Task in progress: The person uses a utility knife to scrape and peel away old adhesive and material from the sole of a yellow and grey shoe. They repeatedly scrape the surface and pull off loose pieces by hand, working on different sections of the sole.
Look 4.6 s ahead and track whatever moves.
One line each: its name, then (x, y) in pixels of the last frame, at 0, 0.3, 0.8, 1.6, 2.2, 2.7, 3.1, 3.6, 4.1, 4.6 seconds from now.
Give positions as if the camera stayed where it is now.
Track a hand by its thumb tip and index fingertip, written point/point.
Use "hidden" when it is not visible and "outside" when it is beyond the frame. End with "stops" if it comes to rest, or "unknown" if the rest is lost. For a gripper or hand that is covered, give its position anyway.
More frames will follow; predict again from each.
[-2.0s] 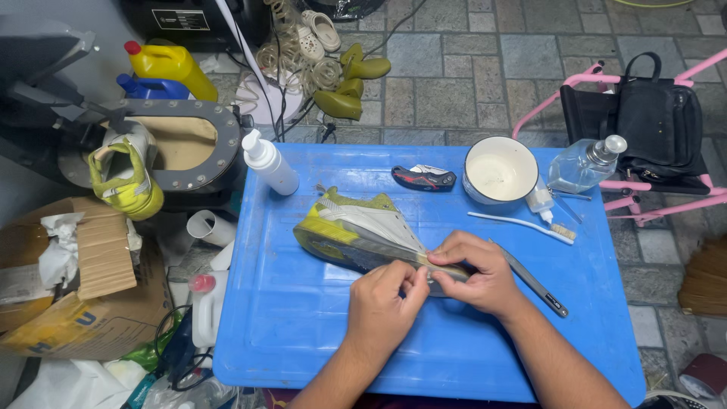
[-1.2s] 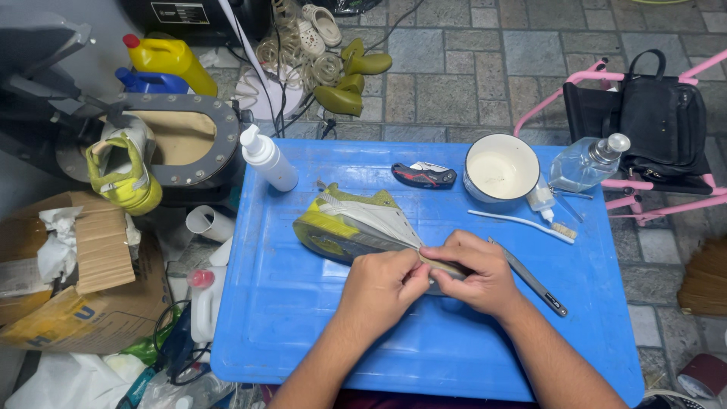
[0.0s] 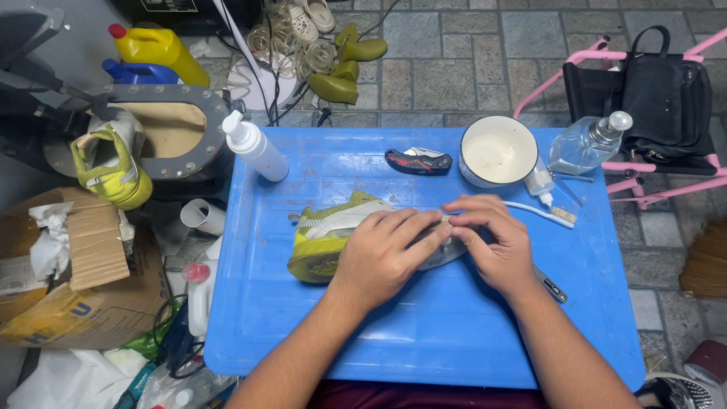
pale scrap of old adhesive: (445, 220) (444, 247) (430, 243) (435, 247) (430, 253) (419, 273) (410, 290) (581, 245) hidden hidden
left hand: (427, 252)/(445, 226) (429, 251)/(435, 236) (422, 264)/(426, 256) (419, 241)/(427, 219) (420, 239)/(427, 220) (420, 228)/(426, 209) (414, 227)/(427, 203) (416, 232)/(424, 211) (415, 231)/(426, 209) (404, 230)/(415, 207)
right hand: (454, 230)/(455, 221) (455, 253)/(459, 248) (441, 237)/(429, 264) (434, 245)/(420, 254) (431, 251)/(419, 262) (391, 283)/(384, 292) (407, 288)/(395, 303) (569, 231)/(519, 225) (435, 247)/(442, 226) (427, 237)/(431, 227)

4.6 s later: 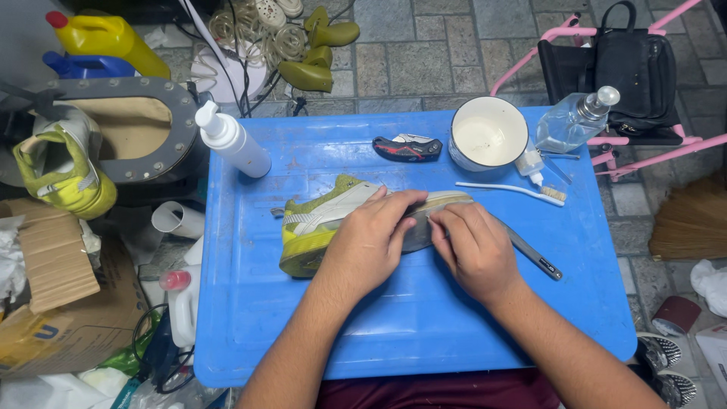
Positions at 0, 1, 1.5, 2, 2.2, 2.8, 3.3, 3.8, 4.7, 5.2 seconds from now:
yellow and grey sneaker: (371, 225) (369, 219) (366, 219) (369, 219) (367, 220) (369, 219) (368, 218) (368, 218) (368, 218) (399, 242)
left hand: (411, 220)/(422, 195) (416, 228)/(424, 210) (447, 241)/(424, 259) (432, 243)/(426, 263) (427, 249)/(416, 265) (427, 256)/(417, 267) (435, 252)/(422, 249) (430, 249)/(417, 250) (436, 255)/(425, 253) (423, 265)/(421, 227)
right hand: (433, 225)/(438, 215) (442, 236)/(431, 205) (457, 243)/(443, 218) (442, 243)/(437, 223) (441, 248)/(434, 226) (444, 250)/(434, 230) (440, 252)/(437, 225) (432, 251)/(436, 227) (441, 254)/(439, 230) (469, 240)/(458, 221)

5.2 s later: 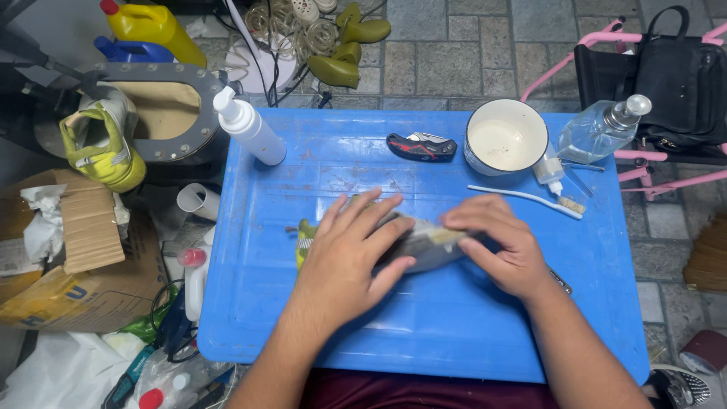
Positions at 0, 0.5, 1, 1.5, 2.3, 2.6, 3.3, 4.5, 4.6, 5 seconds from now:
yellow and grey sneaker: (386, 239) (402, 261) (385, 266) (386, 265) (383, 266) (383, 264) (377, 266) stops
left hand: (405, 263)/(404, 225) (421, 247)/(404, 230) (422, 226)/(427, 199) (427, 225)/(432, 205) (430, 229)/(432, 200) (420, 236)/(426, 206) (425, 227)/(433, 195) (424, 240)/(425, 225) (426, 240)/(431, 221) (408, 233)/(422, 205)
right hand: (461, 244)/(450, 224) (438, 224)/(443, 205) (428, 210)/(431, 210) (432, 212)/(431, 214) (430, 216)/(428, 217) (431, 217)/(429, 219) (428, 221)/(424, 223) (425, 226)/(420, 220) (427, 226)/(422, 218) (426, 220)/(425, 222)

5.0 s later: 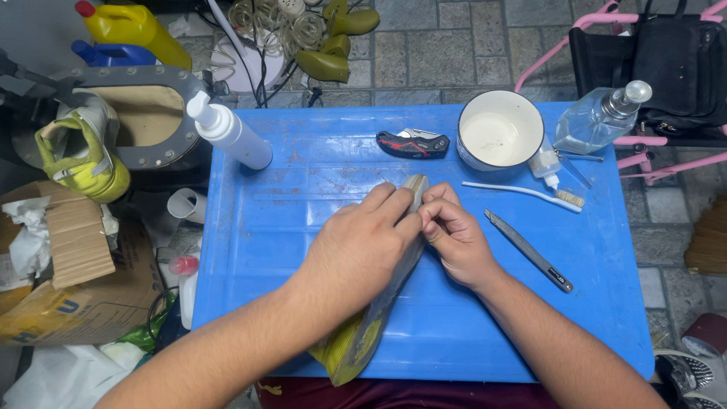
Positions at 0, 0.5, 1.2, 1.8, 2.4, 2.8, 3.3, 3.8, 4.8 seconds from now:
left hand: (401, 242)/(414, 213) (413, 247)/(417, 235) (414, 250)/(427, 215) (407, 237)/(422, 231) (415, 248)/(413, 242) (414, 247)/(412, 235) (410, 241)/(408, 227) (408, 249)/(421, 235) (421, 239)/(407, 220)
right hand: (421, 225)/(420, 226) (419, 228)/(418, 226) (419, 224)/(417, 225) (417, 227)/(418, 229) (418, 231)/(415, 230) (420, 230)/(420, 228) (421, 226)/(422, 230) (418, 232)/(416, 228) (406, 254)/(417, 222)

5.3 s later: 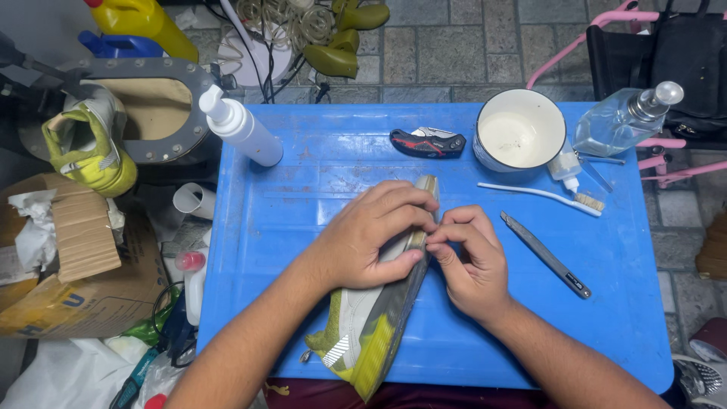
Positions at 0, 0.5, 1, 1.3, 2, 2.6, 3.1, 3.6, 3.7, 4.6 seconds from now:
yellow and grey sneaker: (377, 287) (377, 285) (393, 289) (376, 284) (375, 241) (376, 240) stops
left hand: (421, 260)/(429, 228) (424, 246)/(427, 233) (435, 302)/(401, 187) (399, 306)/(425, 222) (437, 269)/(427, 246) (442, 253)/(433, 240) (436, 252)/(425, 237) (440, 252)/(431, 237) (440, 252)/(431, 238) (426, 291)/(427, 284)
right hand: (429, 245)/(433, 239) (434, 238)/(440, 238) (459, 221)/(458, 223) (467, 218)/(472, 229) (455, 256)/(443, 228) (451, 255)/(441, 229) (445, 261)/(442, 231) (442, 256)/(447, 233) (445, 256)/(441, 226) (456, 250)/(445, 213)

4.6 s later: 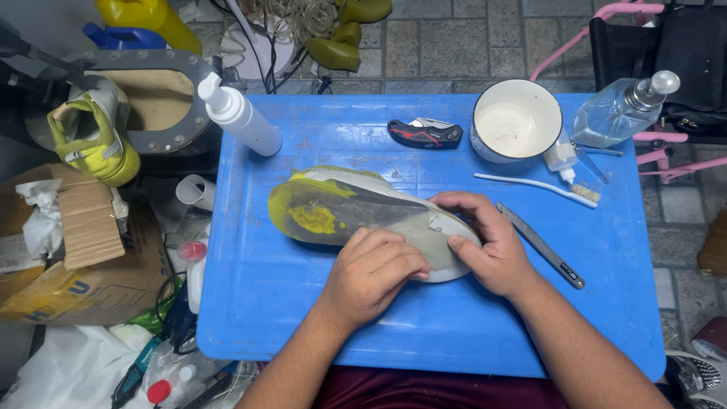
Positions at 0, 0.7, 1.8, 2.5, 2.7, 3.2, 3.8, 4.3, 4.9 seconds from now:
yellow and grey sneaker: (373, 223) (370, 222) (371, 222) (370, 222) (367, 222) (366, 221) (362, 218) (364, 221) (380, 243)
left hand: (421, 277)/(422, 270) (432, 229)/(428, 207) (433, 226)/(414, 212) (430, 230)/(424, 215) (425, 237)/(417, 229) (424, 237)/(409, 229) (400, 202)/(389, 195) (388, 228)/(384, 203) (416, 240)/(400, 218)
right hand: (452, 239)/(442, 202) (441, 234)/(440, 207) (438, 248)/(432, 212) (434, 244)/(433, 212) (432, 246)/(432, 213) (432, 252)/(428, 219) (424, 255)/(424, 221) (435, 240)/(429, 212) (431, 231)/(439, 215)

